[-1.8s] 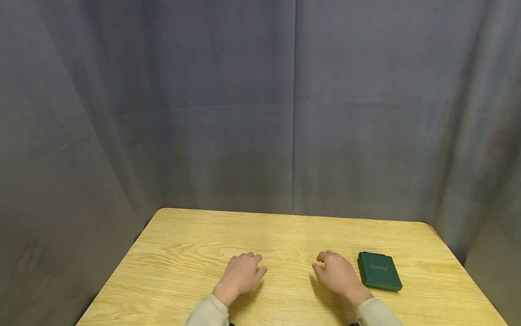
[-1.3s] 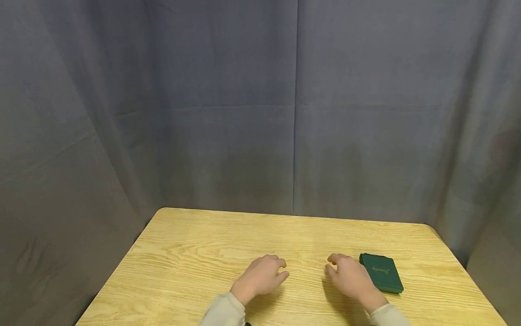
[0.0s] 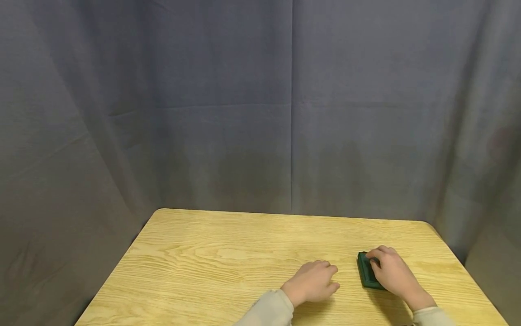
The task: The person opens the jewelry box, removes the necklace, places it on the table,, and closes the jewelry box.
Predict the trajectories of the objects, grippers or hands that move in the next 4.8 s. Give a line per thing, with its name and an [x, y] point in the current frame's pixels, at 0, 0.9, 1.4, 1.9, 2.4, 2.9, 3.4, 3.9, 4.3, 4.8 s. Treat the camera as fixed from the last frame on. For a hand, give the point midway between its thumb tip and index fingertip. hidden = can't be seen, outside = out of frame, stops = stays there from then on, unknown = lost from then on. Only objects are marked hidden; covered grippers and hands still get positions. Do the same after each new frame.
green jewelry box lid with gold lettering: [371, 270] [378, 270] [374, 273] [371, 275] [360, 275] [350, 276] [339, 277] [330, 276] [319, 278] [308, 277]
left hand: [335, 273] [365, 276] [362, 279] [360, 277] [349, 275] [339, 274] [328, 275] [318, 276] [309, 277] [298, 278]
right hand: [363, 255] [375, 253] [370, 257] [367, 259] [358, 260] [349, 260] [340, 260] [330, 260] [321, 260] [310, 260]

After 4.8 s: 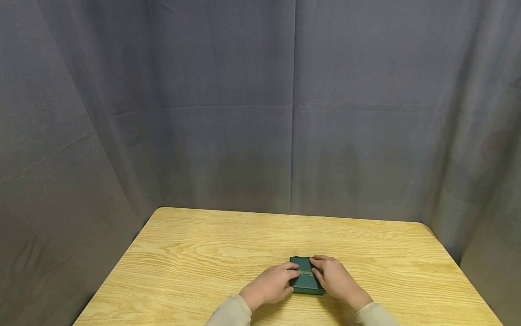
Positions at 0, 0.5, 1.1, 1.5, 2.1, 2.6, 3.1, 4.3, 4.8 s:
green jewelry box lid with gold lettering: [306, 274] [296, 274] [288, 274] [287, 274] [287, 274] [286, 275] [288, 273] [292, 263] [291, 265]
left hand: [297, 276] [288, 275] [281, 277] [281, 276] [277, 266] [279, 269] [279, 265] [283, 256] [282, 257]
right hand: [309, 259] [299, 259] [291, 258] [288, 261] [288, 266] [290, 270] [290, 266] [293, 259] [291, 260]

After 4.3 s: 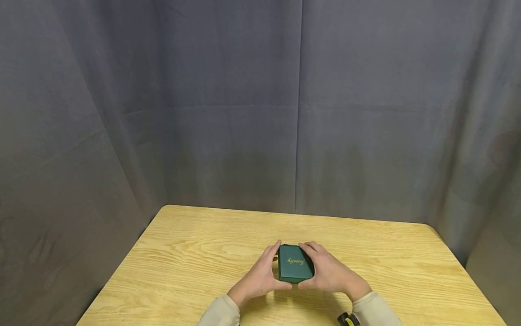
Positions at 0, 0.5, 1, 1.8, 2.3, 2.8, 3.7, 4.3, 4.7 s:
green jewelry box lid with gold lettering: [296, 262] [295, 264] [295, 262] [296, 263] [295, 261] [296, 261] [298, 262] [304, 262] [307, 262]

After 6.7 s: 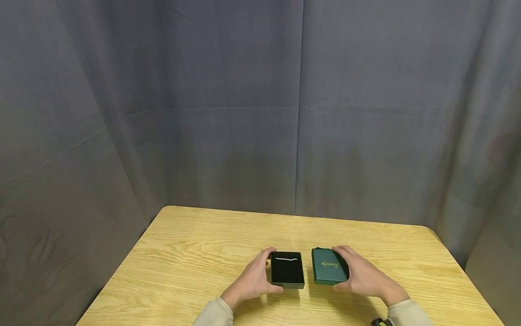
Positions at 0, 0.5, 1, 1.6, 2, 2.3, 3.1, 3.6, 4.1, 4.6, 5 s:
green jewelry box lid with gold lettering: [330, 265] [339, 269] [348, 270] [354, 273] [358, 275] [362, 275] stops
dark green jewelry box base: [287, 272] [285, 272] [284, 274] [281, 277] stops
silver necklace on black pad: [286, 265] [284, 267] [282, 269] [280, 271] stops
left hand: [280, 261] [279, 263] [277, 265] stops
right hand: [328, 260] [336, 263] [345, 265] [351, 269] [356, 271] [359, 272] [360, 273] [361, 273] [342, 260] [331, 260] [317, 260]

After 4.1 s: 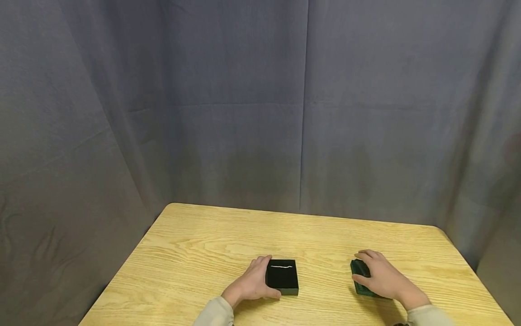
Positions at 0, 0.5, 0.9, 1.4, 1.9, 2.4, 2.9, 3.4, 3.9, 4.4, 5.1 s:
right hand: [348, 260] [336, 260] [322, 260] [307, 260] [295, 260] [287, 263] [289, 264] [290, 265] [289, 266] [287, 264] [287, 257]

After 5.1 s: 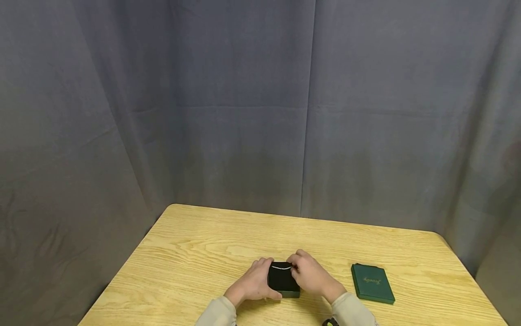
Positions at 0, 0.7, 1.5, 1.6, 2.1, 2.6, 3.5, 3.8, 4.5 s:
left hand: [279, 270] [279, 272] [279, 271] [279, 271] [280, 271] [281, 273] [282, 266] [276, 256] [276, 260]
right hand: [288, 260] [289, 259] [289, 261] [289, 261] [289, 258] [290, 255] [291, 250] stops

